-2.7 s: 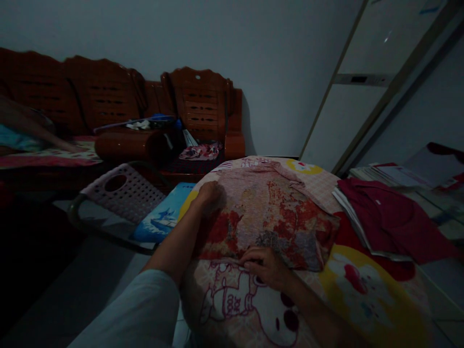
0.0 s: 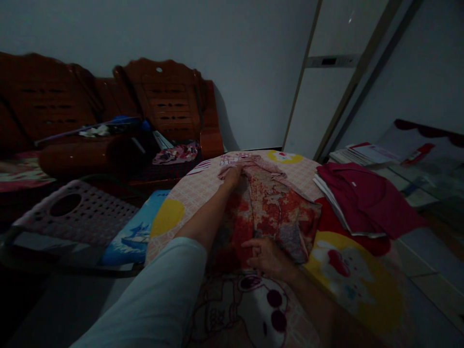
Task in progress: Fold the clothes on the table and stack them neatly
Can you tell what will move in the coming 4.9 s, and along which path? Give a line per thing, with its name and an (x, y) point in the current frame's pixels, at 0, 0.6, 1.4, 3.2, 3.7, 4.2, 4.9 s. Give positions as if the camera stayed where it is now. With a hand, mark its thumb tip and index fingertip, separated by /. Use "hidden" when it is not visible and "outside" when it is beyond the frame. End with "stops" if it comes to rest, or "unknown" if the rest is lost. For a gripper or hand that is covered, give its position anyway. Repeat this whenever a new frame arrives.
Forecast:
left hand: (242, 177)/(244, 173) (273, 196)/(272, 193) (277, 200)/(277, 192) (285, 170)/(287, 170) (265, 178)/(269, 174) (264, 178)/(268, 177) (264, 218)/(263, 224)
right hand: (249, 264)/(238, 248) (254, 247)/(248, 244) (298, 221)/(304, 226) (302, 238)/(296, 238) (271, 257)/(263, 257) (269, 261)/(270, 264) (274, 252)/(273, 253)

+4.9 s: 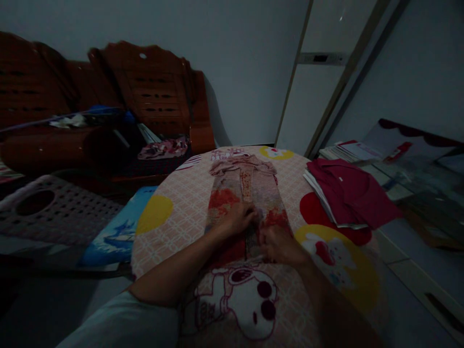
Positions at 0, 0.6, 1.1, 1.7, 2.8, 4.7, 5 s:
pink and red floral shirt: (246, 205) (249, 204) (249, 204) (246, 204) (248, 203) (246, 201) (243, 189)
left hand: (255, 213)/(255, 218) (288, 266)/(300, 249) (288, 246)/(282, 252) (292, 301)/(316, 291) (273, 258)/(273, 263) (226, 251)/(235, 252) (221, 195)/(234, 194)
right hand: (265, 245)/(264, 247) (288, 215)/(290, 214) (292, 213)/(294, 212) (267, 238)/(270, 239) unknown

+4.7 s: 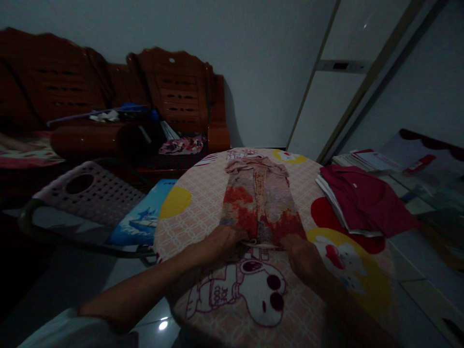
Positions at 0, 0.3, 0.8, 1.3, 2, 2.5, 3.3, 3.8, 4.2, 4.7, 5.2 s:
pink and red floral shirt: (259, 199) (257, 187) (257, 183) (258, 183) (258, 181) (264, 202) (269, 231) stops
left hand: (238, 244)/(246, 246) (237, 191)/(248, 192) (247, 209)/(255, 203) (243, 203)/(250, 196) (238, 200)/(245, 197) (245, 227)/(246, 232) (278, 231)/(284, 230) (278, 231)/(287, 223) stops
right hand: (289, 249)/(281, 248) (288, 193)/(282, 192) (281, 209)/(274, 206) (275, 209)/(273, 205) (284, 205)/(277, 205) (295, 232)/(292, 237) (301, 206)/(303, 215) (297, 192)/(297, 194) (308, 187)/(309, 187) (281, 181)/(282, 182) (297, 174)/(294, 175)

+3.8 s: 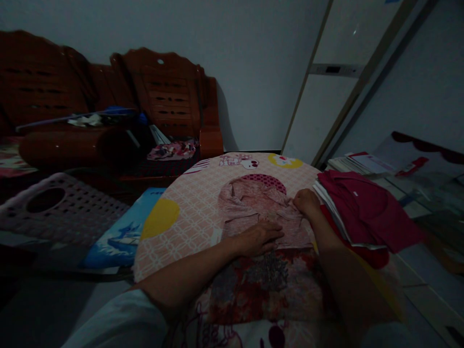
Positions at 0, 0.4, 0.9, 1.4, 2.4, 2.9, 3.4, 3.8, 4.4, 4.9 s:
left hand: (277, 247)/(286, 237) (278, 248)/(286, 237) (278, 249)/(286, 237) (277, 249)/(286, 237) (278, 248)/(287, 237) (279, 249)/(287, 238) (279, 246)/(286, 239) (245, 201)/(248, 202) (221, 186)/(221, 186) (235, 179)/(232, 180)
right hand: (295, 200)/(296, 202) (307, 194)/(308, 194) (279, 188)/(279, 189) (294, 180)/(291, 181) (286, 180)/(285, 182) (276, 177)/(274, 177) (270, 197)/(262, 194) (265, 210)/(261, 202) stops

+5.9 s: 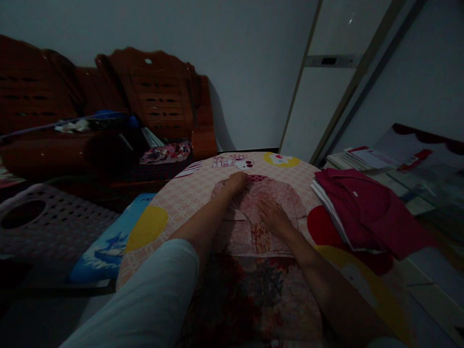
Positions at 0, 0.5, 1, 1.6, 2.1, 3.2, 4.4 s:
left hand: (246, 181)/(245, 181) (255, 180)/(256, 179) (260, 183)/(264, 180) (216, 197)/(213, 199) unknown
right hand: (260, 212)/(257, 204) (261, 212)/(256, 204) (261, 212)/(256, 203) (261, 212)/(256, 204) (261, 212)/(255, 203) (249, 222)/(244, 209) (252, 219)/(245, 208)

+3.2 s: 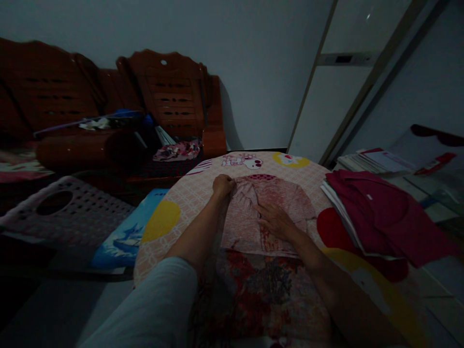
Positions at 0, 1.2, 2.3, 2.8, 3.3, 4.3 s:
left hand: (232, 181)/(231, 182) (253, 184)/(251, 188) (262, 192)/(266, 187) unknown
right hand: (257, 220)/(253, 207) (260, 217)/(254, 206) (300, 193)/(295, 191) (312, 204)/(312, 207) (288, 176)/(288, 177) (297, 175)/(295, 176)

